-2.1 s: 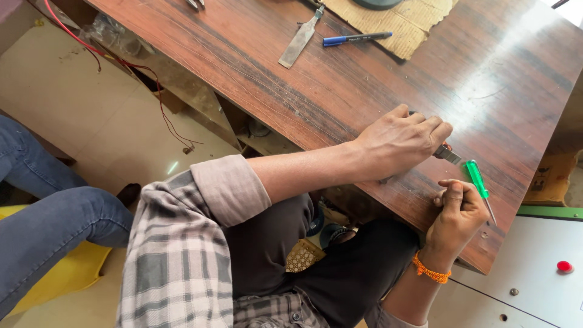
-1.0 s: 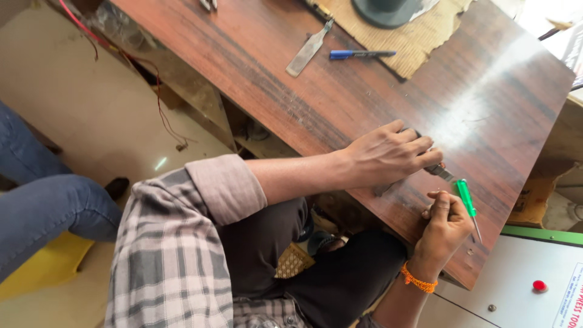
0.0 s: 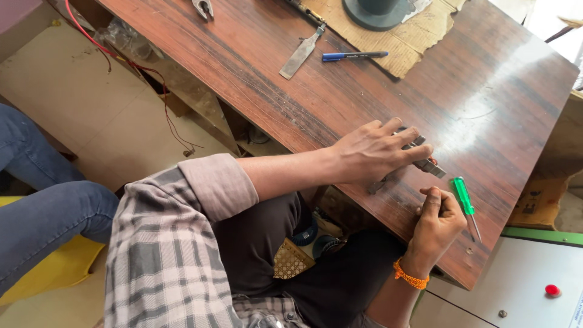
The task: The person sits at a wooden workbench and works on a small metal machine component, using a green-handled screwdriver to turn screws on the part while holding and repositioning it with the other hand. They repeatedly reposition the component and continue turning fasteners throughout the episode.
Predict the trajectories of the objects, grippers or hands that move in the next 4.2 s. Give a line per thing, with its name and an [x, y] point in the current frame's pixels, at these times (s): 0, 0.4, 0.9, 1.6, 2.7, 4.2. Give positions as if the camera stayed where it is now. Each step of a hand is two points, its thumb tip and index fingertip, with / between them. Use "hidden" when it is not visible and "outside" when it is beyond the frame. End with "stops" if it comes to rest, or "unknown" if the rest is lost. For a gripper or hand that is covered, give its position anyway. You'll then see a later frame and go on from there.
dark metal motor stator with shaft: [420, 155] [423, 155] [423, 159] [428, 163] [424, 157] [424, 149]
left hand: [404, 160]/[428, 146] [407, 159]/[431, 147] [411, 166]/[428, 149] [417, 164]/[435, 148] [419, 164]/[430, 145] [394, 160]/[402, 151]
right hand: [434, 187]/[424, 191] [439, 187]/[427, 193] [447, 197]/[446, 202] [427, 190]/[434, 188] [411, 188]/[416, 164] [439, 199]/[435, 190]

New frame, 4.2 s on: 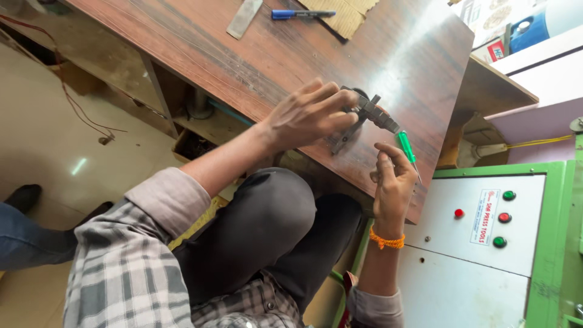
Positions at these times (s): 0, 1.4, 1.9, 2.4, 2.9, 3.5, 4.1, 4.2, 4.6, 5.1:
dark metal motor stator with shaft: [369, 109] [369, 111] [373, 110] [373, 107] [376, 108] [377, 112] [383, 116] [383, 116] [376, 107] [376, 107]
left hand: [343, 122]/[350, 113] [352, 139]/[355, 127] [360, 134]/[361, 132] [369, 128]/[358, 124] [373, 121]/[363, 117] [377, 128]/[412, 91] [370, 125]/[408, 106] [365, 126]/[388, 125] [365, 130]/[357, 125] [367, 123]/[359, 122]
right hand: [382, 154]/[378, 146] [372, 133]/[371, 127] [364, 155]/[366, 148] [391, 123]/[394, 119] [388, 95]/[388, 94] [418, 114]/[418, 115] [376, 139]/[375, 137] [369, 143]/[369, 141] [377, 157]/[380, 148] [390, 97]/[391, 95]

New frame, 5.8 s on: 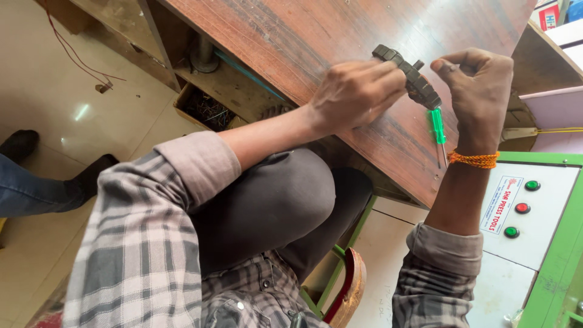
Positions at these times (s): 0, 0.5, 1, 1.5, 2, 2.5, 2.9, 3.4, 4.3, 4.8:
dark metal motor stator with shaft: [407, 75] [413, 85] [413, 85] [413, 79] [408, 75] [410, 77] [416, 83] [407, 85] [405, 79] [402, 76]
left hand: [402, 92]/[404, 82] [410, 100]/[428, 86] [406, 105]/[446, 83] [390, 101]/[382, 99] [397, 103]/[387, 97] [404, 98]/[391, 95] [414, 101]/[441, 80] [397, 94]/[416, 78] [386, 103]/[389, 103] [389, 98]/[382, 94]
right hand: [435, 64]/[438, 61] [460, 103]/[463, 103] [394, 111]/[397, 112] [402, 139]/[406, 132] [437, 67]/[441, 65] [448, 76]/[451, 71] [477, 82]/[480, 84] [435, 131]/[437, 129] [416, 133]/[424, 121] [424, 66]/[423, 65]

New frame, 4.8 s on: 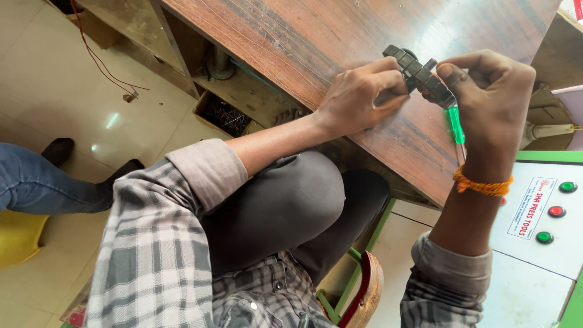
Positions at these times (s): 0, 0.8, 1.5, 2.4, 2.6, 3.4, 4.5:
dark metal motor stator with shaft: [418, 75] [434, 90] [424, 82] [423, 76] stops
left hand: [405, 98]/[397, 95] [419, 107]/[458, 81] [423, 99]/[447, 79] [406, 98]/[398, 97] [408, 96]/[399, 92] [406, 91]/[398, 85] [415, 93]/[436, 78]
right hand: [440, 64]/[439, 63] [478, 79]/[482, 80] [413, 112]/[416, 112] [394, 137]/[398, 134] [431, 125]/[440, 122] [436, 61]/[441, 60] [470, 92]/[473, 90]

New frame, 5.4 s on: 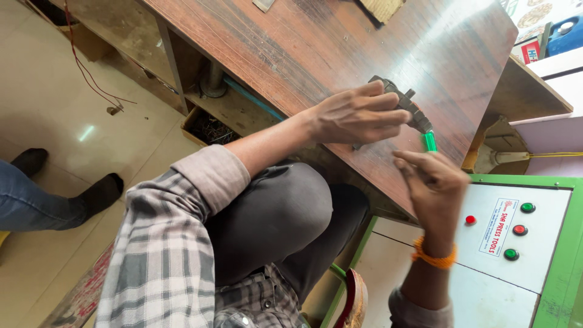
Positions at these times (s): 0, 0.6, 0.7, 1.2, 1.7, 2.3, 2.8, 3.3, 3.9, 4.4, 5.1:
dark metal motor stator with shaft: [403, 103] [401, 102] [401, 102] [410, 116] [396, 110] [393, 108] [394, 105] [396, 106] [395, 106] [401, 112] [394, 110]
left hand: [389, 128]/[386, 124] [394, 123]/[385, 123] [396, 118]/[387, 119] [396, 123]/[420, 106] [392, 120]/[409, 106] [377, 127]/[373, 125] [378, 126]/[373, 121] [390, 128]/[384, 130] [395, 120]/[386, 122] [394, 123]/[422, 111] [390, 120]/[410, 116]
right hand: [396, 161]/[400, 150] [421, 91]/[422, 89] [422, 94]/[423, 93] [453, 120]/[456, 120] [397, 143]/[399, 140] [381, 156]/[383, 151] [422, 98]/[429, 98] [413, 90]/[414, 86] [429, 100]/[437, 100] [444, 108]/[449, 108] [447, 137]/[442, 134]

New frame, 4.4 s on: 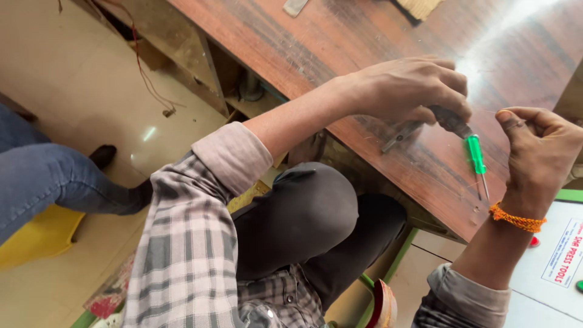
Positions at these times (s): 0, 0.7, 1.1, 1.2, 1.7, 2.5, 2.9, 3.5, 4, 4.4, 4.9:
left hand: [436, 127]/[469, 113] [433, 124]/[457, 119] [445, 125]/[469, 117] [448, 124]/[470, 116] [452, 127]/[473, 118] [436, 121]/[453, 113] [438, 123]/[458, 112] [434, 123]/[455, 115] [434, 122]/[456, 114] [418, 129]/[425, 127] [415, 139]/[411, 135]
right hand: [500, 111]/[507, 110] [502, 144]/[496, 139] [453, 153]/[452, 142] [457, 150]/[454, 145] [429, 189]/[434, 194] [267, 260]/[268, 245] [288, 268]/[288, 259] [441, 143]/[446, 144] [424, 148]/[427, 127] [416, 157]/[420, 131] [431, 160]/[434, 151]

